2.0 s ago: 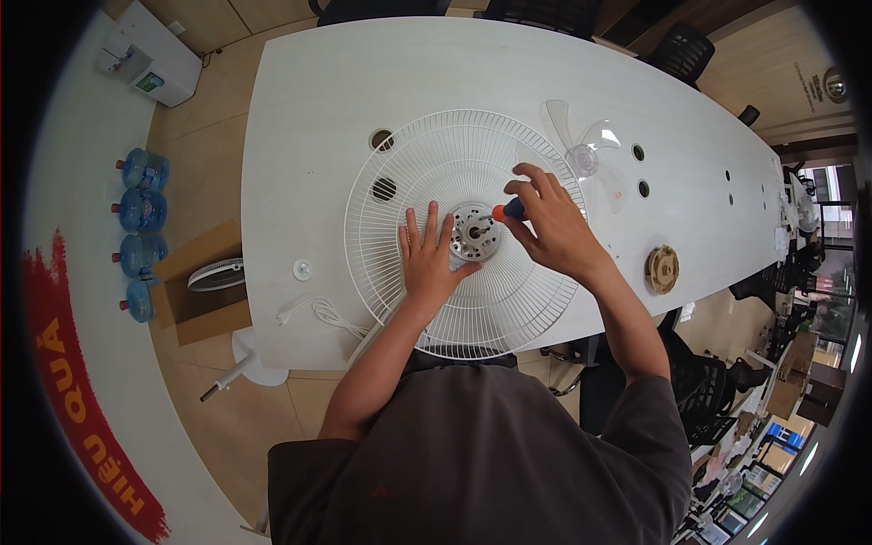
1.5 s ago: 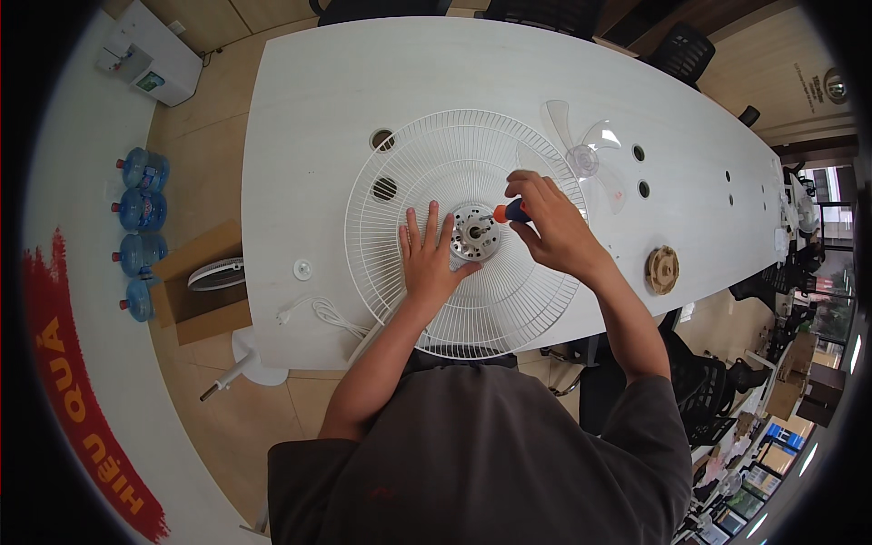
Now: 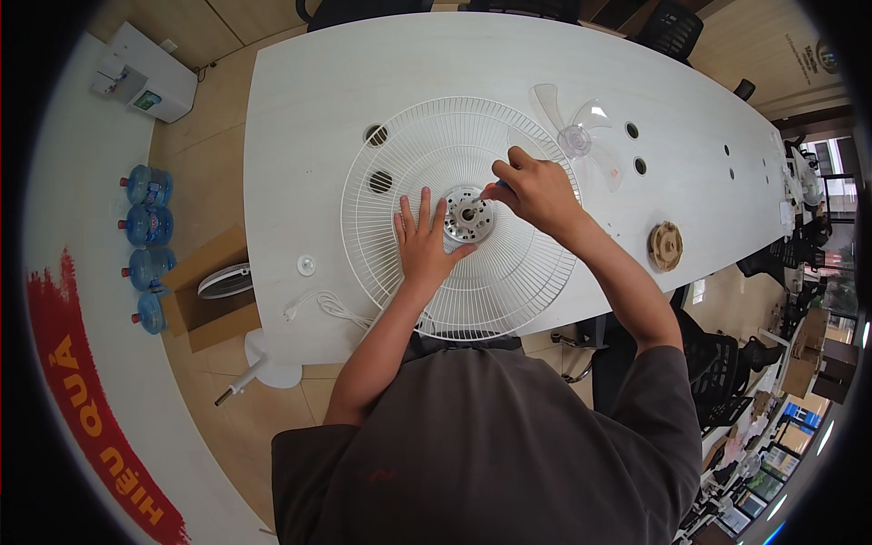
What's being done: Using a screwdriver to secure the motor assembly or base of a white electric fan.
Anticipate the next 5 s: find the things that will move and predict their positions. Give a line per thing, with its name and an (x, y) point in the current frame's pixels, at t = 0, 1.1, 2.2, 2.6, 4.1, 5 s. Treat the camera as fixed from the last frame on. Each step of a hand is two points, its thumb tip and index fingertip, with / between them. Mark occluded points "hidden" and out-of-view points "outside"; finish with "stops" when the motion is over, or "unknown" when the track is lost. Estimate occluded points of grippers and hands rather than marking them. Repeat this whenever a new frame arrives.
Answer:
right hand: (487, 197)/(501, 174) (491, 185)/(504, 162) (473, 185)/(481, 165) (474, 187)/(487, 163) (480, 188)/(483, 169) (487, 186)/(492, 171)

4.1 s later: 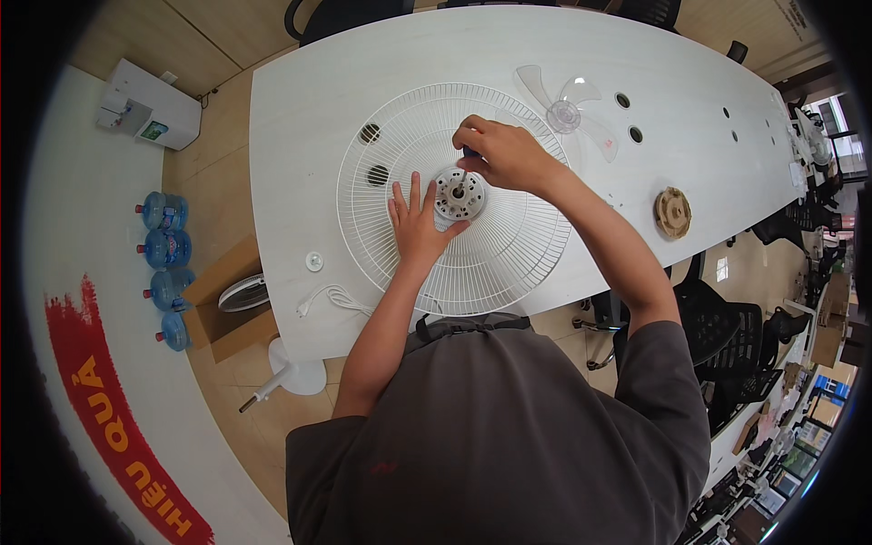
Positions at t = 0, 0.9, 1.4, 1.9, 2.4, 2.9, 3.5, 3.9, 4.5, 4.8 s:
right hand: (465, 165)/(466, 148) (472, 163)/(474, 148) (466, 152)/(476, 131) (468, 161)/(483, 141) (462, 166)/(478, 145) (477, 165)/(467, 152) (488, 163)/(476, 145) (484, 164)/(480, 150) (469, 165)/(477, 151) (466, 162)/(476, 150)

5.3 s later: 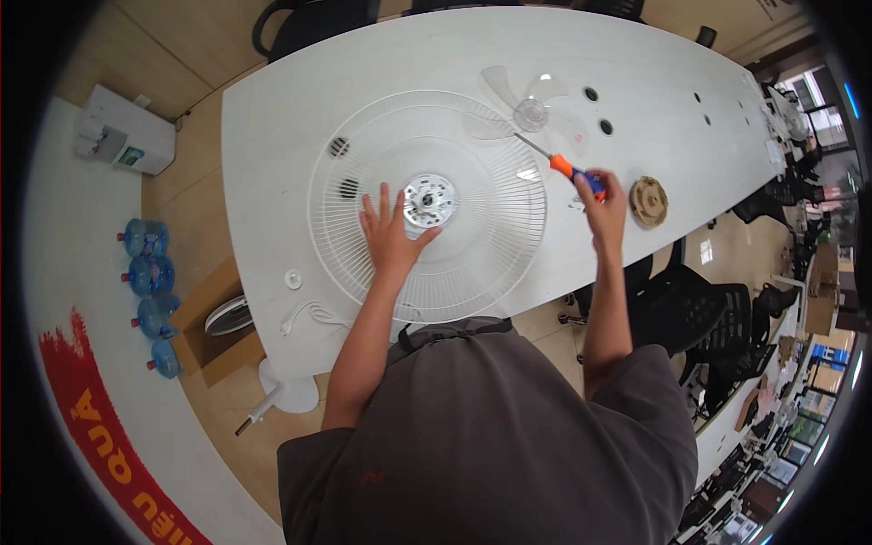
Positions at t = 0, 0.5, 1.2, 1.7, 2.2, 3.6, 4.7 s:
orange and blue screwdriver: (560, 163) (539, 243) stops
small metal screw: hidden (592, 199) (592, 199) (597, 208) hidden (413, 196) (417, 191)
left hand: (439, 233)/(402, 194) (429, 234)/(391, 194) (423, 242)/(385, 200) (423, 241)/(385, 200) (433, 237)/(395, 199) unknown
right hand: (577, 179)/(586, 175) (535, 260)/(549, 257) (575, 213)/(582, 208) (590, 208)/(594, 206) (603, 198)/(605, 205) (431, 193)/(423, 191) (431, 191)/(431, 181)

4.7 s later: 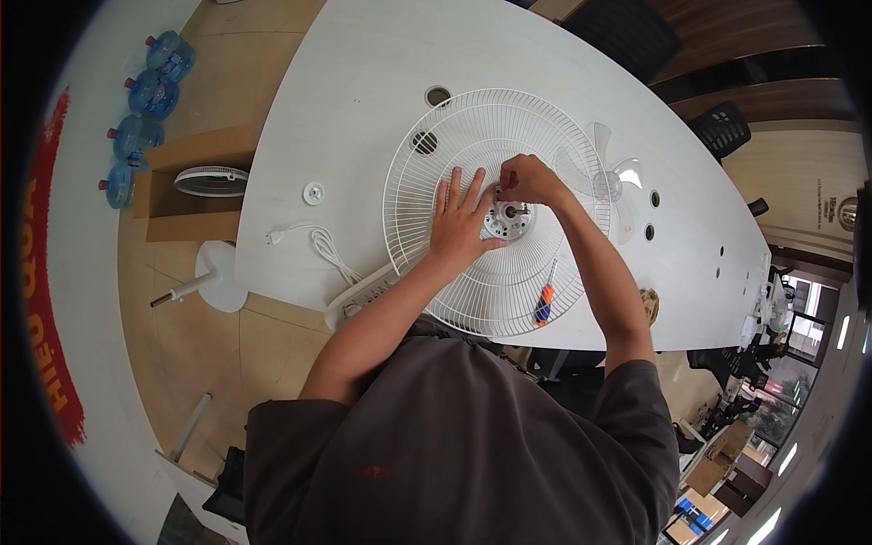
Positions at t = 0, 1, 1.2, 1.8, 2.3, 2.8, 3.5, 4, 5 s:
orange and blue screwdriver: (548, 294) (597, 294) (659, 259) (535, 200) (527, 197) stops
right hand: (501, 197)/(506, 188) (585, 304)/(595, 305) (651, 280)/(662, 276) (552, 204)/(552, 185) (543, 200)/(542, 181) (542, 199)/(543, 179) (525, 184)/(549, 181) (525, 185)/(552, 165) (512, 190)/(537, 166)

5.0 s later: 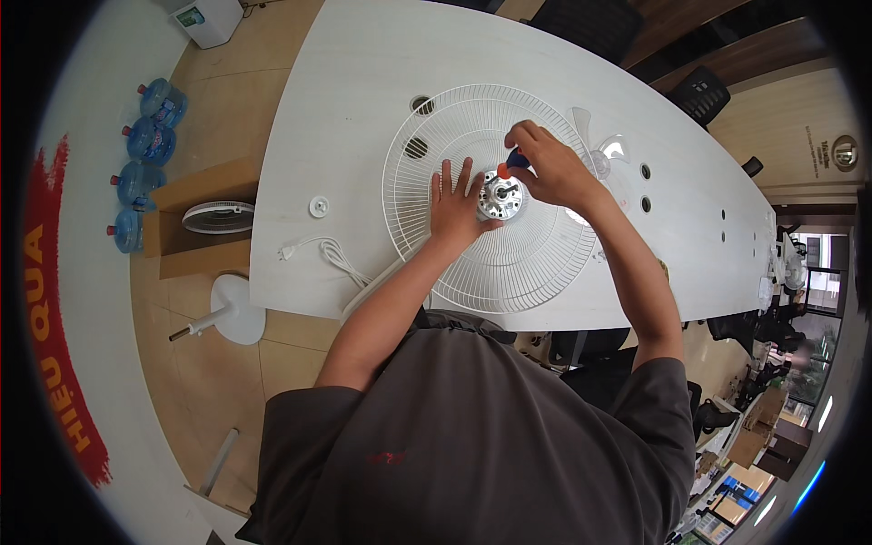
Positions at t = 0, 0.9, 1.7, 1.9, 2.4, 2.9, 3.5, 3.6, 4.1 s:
right hand: (496, 170)/(515, 145) (509, 171)/(520, 147) (523, 170)/(536, 149) (519, 173)/(540, 154) (523, 174)/(533, 148) (525, 177)/(537, 154) (512, 172)/(531, 153) (514, 173)/(525, 144) (510, 169)/(535, 158)

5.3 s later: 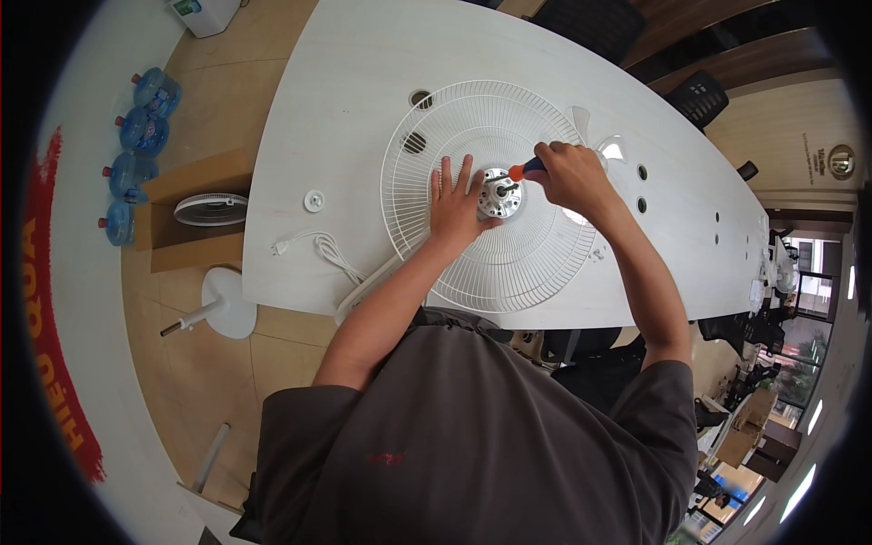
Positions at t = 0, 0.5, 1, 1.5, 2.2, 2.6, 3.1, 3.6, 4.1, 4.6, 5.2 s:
right hand: (533, 173)/(542, 159) (539, 182)/(537, 160) (530, 166)/(544, 149) (518, 158)/(542, 149) (516, 168)/(536, 139) (506, 173)/(532, 156) (523, 178)/(527, 155) (510, 167)/(536, 146) (519, 164)/(540, 160) (525, 170)/(537, 154) (529, 176)/(530, 154)

